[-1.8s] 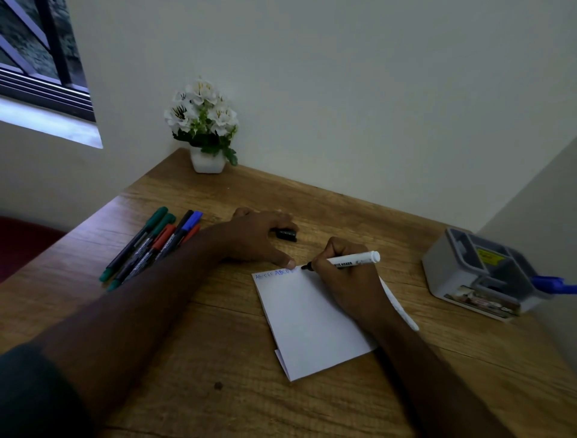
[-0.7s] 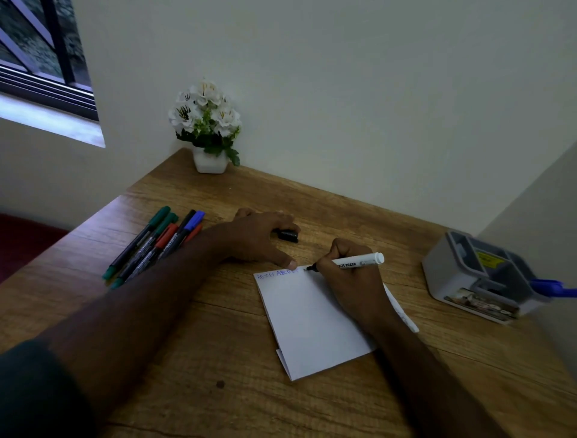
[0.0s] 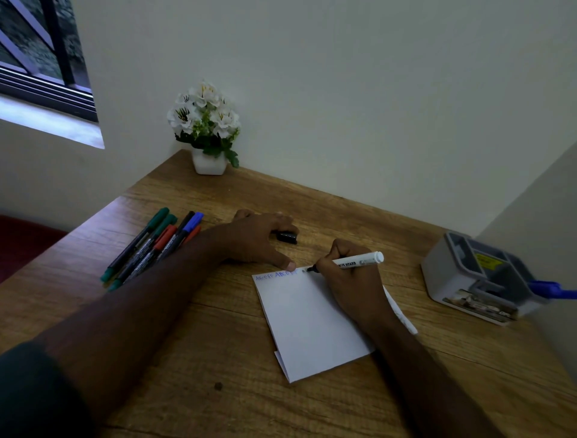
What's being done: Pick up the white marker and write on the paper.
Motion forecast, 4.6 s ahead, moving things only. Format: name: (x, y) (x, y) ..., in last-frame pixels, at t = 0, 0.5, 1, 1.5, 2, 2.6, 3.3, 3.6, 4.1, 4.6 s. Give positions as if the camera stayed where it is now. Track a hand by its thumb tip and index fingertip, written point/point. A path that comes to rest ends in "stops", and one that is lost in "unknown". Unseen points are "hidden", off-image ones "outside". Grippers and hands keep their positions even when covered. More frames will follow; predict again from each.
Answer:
white marker: (351, 262) (356, 261) (354, 262) (353, 261) (355, 260) (356, 261) (359, 258) (360, 263) (359, 268) (361, 268)
right hand: (318, 262)/(330, 273) (324, 260)/(334, 271) (323, 262)/(335, 272) (323, 262)/(335, 271) (325, 260)/(338, 271) (325, 260)/(338, 271) (331, 254)/(339, 265) (335, 258)/(341, 265) (331, 264)/(343, 275) (330, 264)/(345, 276)

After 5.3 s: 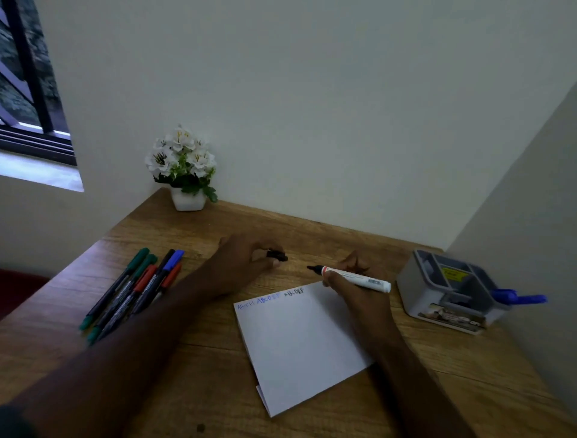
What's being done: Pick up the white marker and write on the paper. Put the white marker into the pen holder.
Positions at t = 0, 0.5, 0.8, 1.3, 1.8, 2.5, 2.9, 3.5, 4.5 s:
white marker: (352, 278) (351, 279) (346, 279) (344, 276) (344, 263) (519, 249) (543, 278) hidden hidden
black marker cap: (277, 256) (289, 260) (293, 265) (300, 273) (304, 261) (556, 255) (564, 259) hidden hidden
red marker with black barrel: (160, 293) (160, 293) (160, 293) (160, 293) (160, 293) hidden hidden hidden (143, 329)
left hand: (280, 259)/(285, 247) (290, 266)/(300, 254) (297, 272)/(308, 263) (300, 276)/(304, 271) (303, 269)/(309, 257) (431, 266)/(427, 260) (448, 272)/(444, 266) (420, 266)/(416, 261) (145, 267)/(146, 268)
right hand: (325, 272)/(331, 278) (330, 269)/(329, 276) (325, 270)/(323, 276) (328, 271)/(333, 282) (322, 267)/(324, 266) (521, 245)/(527, 246) (532, 251)/(546, 261) (462, 248)/(469, 251) (164, 274)/(167, 275)

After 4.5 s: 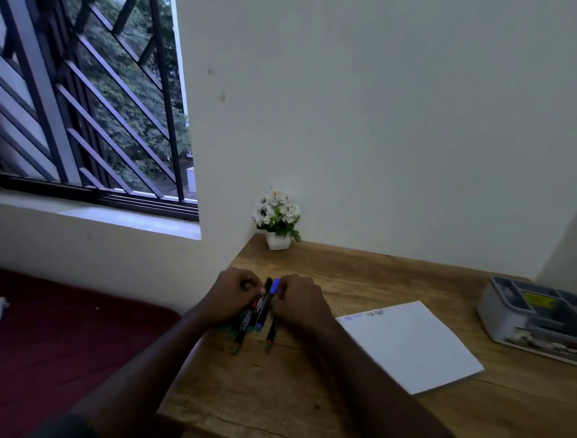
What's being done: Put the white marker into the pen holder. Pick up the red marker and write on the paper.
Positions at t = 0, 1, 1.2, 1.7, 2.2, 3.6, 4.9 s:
red marker with black barrel: (272, 331) (384, 297) (406, 274) (433, 300) (433, 305) stops
red marker cap: hidden hidden (365, 284) (372, 305) (364, 308) stops
left hand: (262, 290)/(263, 291) (368, 284)/(368, 285) (362, 276)/(363, 279) (377, 302)/(373, 299) (377, 323)/(374, 297) (374, 313)/(373, 298) (373, 316)/(373, 298)
right hand: (276, 296)/(277, 297) (369, 290)/(369, 291) (406, 280)/(389, 259) (407, 274)/(402, 295) (400, 311)/(408, 317) stops

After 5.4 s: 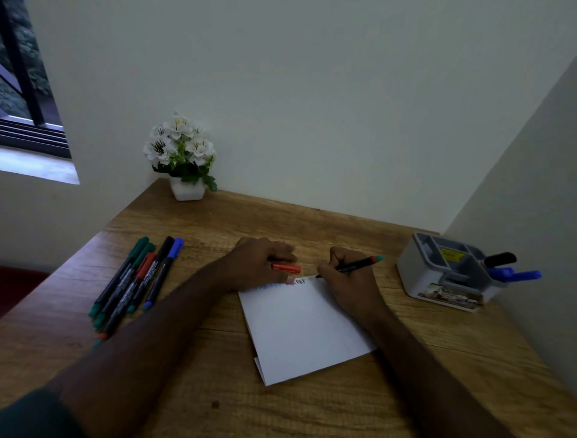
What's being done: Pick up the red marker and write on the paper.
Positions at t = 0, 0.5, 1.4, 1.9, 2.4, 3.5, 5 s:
red marker with black barrel: (352, 266) (354, 267) (355, 265) (371, 263) (361, 260) (347, 255) (516, 252)
red marker cap: (287, 267) (287, 268) (286, 267) (287, 267) (294, 248) (309, 254) (540, 236)
left hand: (295, 277)/(297, 256) (295, 279)/(297, 256) (294, 278)/(297, 255) (295, 279)/(297, 257) (293, 253)/(298, 246) (304, 258)/(309, 253) (441, 251)/(436, 248)
right hand: (322, 267)/(335, 277) (324, 268)/(338, 276) (325, 267)/(339, 275) (339, 262)/(347, 270) (334, 258)/(335, 260) (317, 255)/(329, 262) (499, 236)/(506, 239)

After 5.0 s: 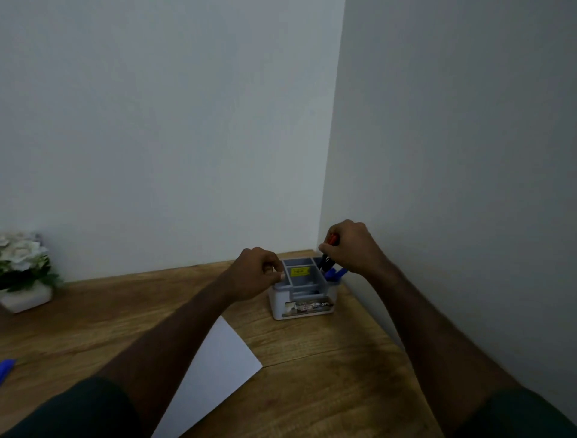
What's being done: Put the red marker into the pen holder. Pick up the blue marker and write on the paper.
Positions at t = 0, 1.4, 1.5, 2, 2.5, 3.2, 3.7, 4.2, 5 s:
red marker with black barrel: (328, 256) (316, 265) stops
red marker cap: (334, 239) (318, 255) stops
blue marker with black barrel: hidden outside (0, 410) (93, 321) (189, 310) (225, 308) stops
blue marker cap: (5, 369) hidden hidden (75, 316) (170, 308) (177, 327) (176, 339) (178, 341) (182, 332)
left hand: (282, 273)/(281, 271) outside outside (23, 321)/(25, 300) (156, 313)/(163, 311) (155, 328)/(164, 322) (159, 351)/(176, 324) (166, 348)/(182, 322) (166, 349)/(184, 331)
right hand: (320, 246)/(327, 246) outside outside (68, 324)/(76, 328) (166, 311)/(179, 307) (193, 291)/(183, 312) (199, 321)/(202, 327) stops

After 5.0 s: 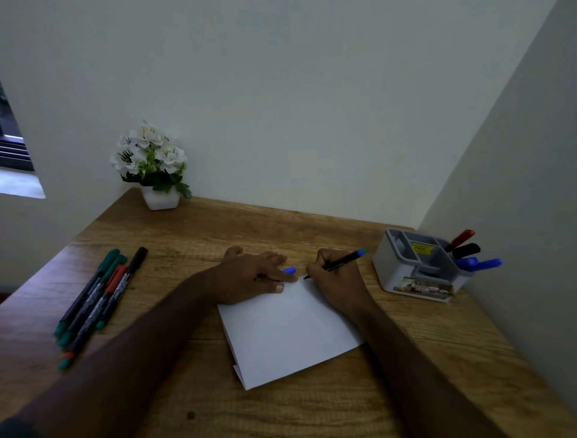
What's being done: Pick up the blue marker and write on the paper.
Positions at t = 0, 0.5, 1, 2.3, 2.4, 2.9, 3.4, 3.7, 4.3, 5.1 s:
blue marker cap: (288, 271) (289, 271) (288, 271) (288, 271) (289, 271) (288, 270) (288, 270) (287, 270) (285, 269) (290, 255)
left hand: (283, 283)/(298, 271) (283, 283)/(298, 271) (282, 283)/(296, 272) (283, 283)/(297, 272) (282, 284)/(296, 272) (282, 284)/(296, 272) (282, 283)/(296, 271) (282, 283)/(296, 270) (281, 265)/(281, 261) (285, 255)/(285, 252)
right hand: (311, 267)/(319, 277) (312, 267)/(320, 276) (311, 268)/(322, 275) (316, 265)/(329, 271) (315, 265)/(328, 272) (316, 264)/(329, 271) (318, 264)/(331, 270) (318, 264)/(331, 270) (324, 257)/(327, 265) (307, 253)/(312, 256)

